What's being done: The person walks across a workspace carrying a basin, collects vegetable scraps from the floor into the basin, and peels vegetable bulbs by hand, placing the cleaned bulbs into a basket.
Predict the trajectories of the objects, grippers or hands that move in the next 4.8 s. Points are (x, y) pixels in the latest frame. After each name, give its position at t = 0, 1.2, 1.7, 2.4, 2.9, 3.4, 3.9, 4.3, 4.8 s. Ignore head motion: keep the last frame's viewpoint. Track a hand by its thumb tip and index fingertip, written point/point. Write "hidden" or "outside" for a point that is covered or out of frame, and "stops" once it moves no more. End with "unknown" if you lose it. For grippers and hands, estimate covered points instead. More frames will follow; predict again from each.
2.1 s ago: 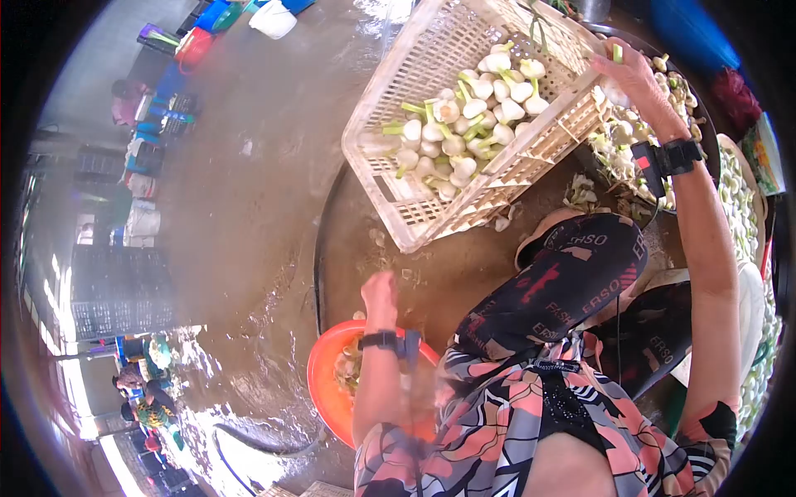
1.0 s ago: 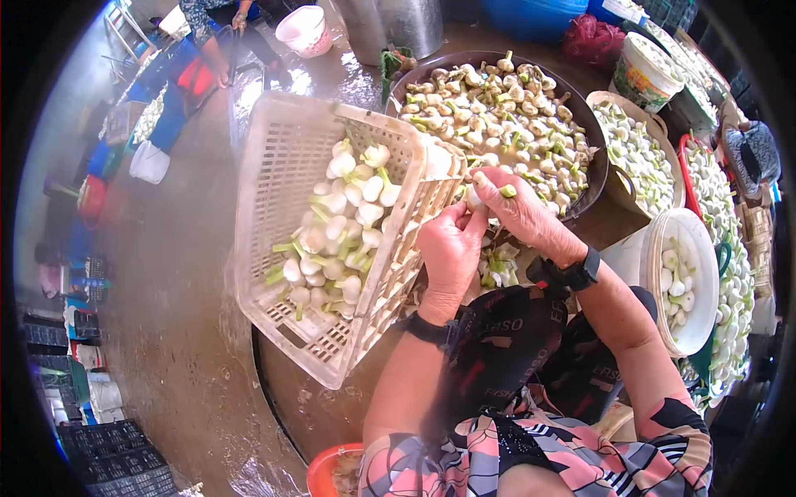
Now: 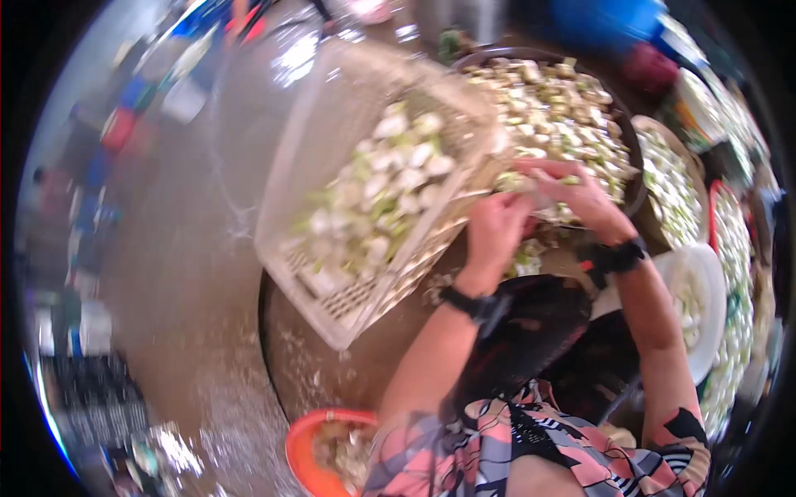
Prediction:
white garlic bulb with short green stem: (537, 195) (566, 190) (586, 187) (610, 184) (616, 187) (621, 190) (627, 194) (640, 171) (622, 170)
garlic bulb with long green stem: hidden hidden hidden (589, 160) (600, 168) (605, 153) (611, 159) (614, 140) (601, 147)
left hand: (530, 201)/(532, 211) (552, 181)/(558, 184) (535, 190)/(536, 193) (582, 166)/(576, 152) (580, 167)/(579, 156) (584, 143)/(577, 125) (585, 148)/(587, 139) (592, 142)/(589, 135) (585, 159)/(586, 144)
right hand: (541, 179)/(527, 170) (573, 174)/(551, 158) (579, 146)/(577, 142) (589, 172)/(584, 151) (599, 189)/(612, 146) (606, 161)/(614, 128) (617, 161)/(615, 142) (632, 139)/(630, 136) (622, 143)/(621, 150)

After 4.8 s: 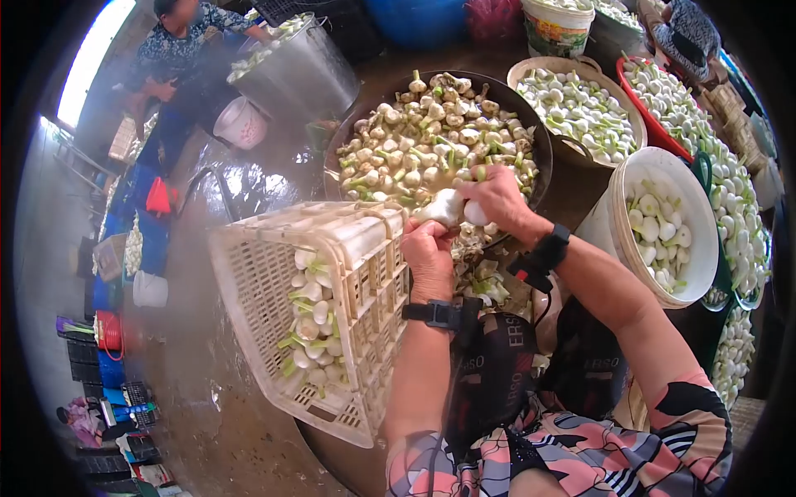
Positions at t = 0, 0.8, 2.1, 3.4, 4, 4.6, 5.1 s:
white garlic bulb with short green stem: (478, 211) (498, 235) (499, 236) (506, 207) hidden hidden hidden
garlic bulb with long green stem: (445, 206) (463, 207) (465, 220) (472, 197) (454, 190) (458, 191) (468, 200)
left hand: (440, 229)/(432, 212) (456, 216)/(453, 200) (453, 225)/(454, 230) (442, 216)/(460, 216) (445, 208)/(437, 194) (466, 204)/(465, 199) (444, 214)/(450, 211)
right hand: (459, 187)/(465, 192) (464, 210)/(461, 191) (464, 222)/(454, 203) (490, 186)/(463, 175) (467, 174)/(465, 190) (473, 193)/(472, 179) (481, 174)/(476, 182)

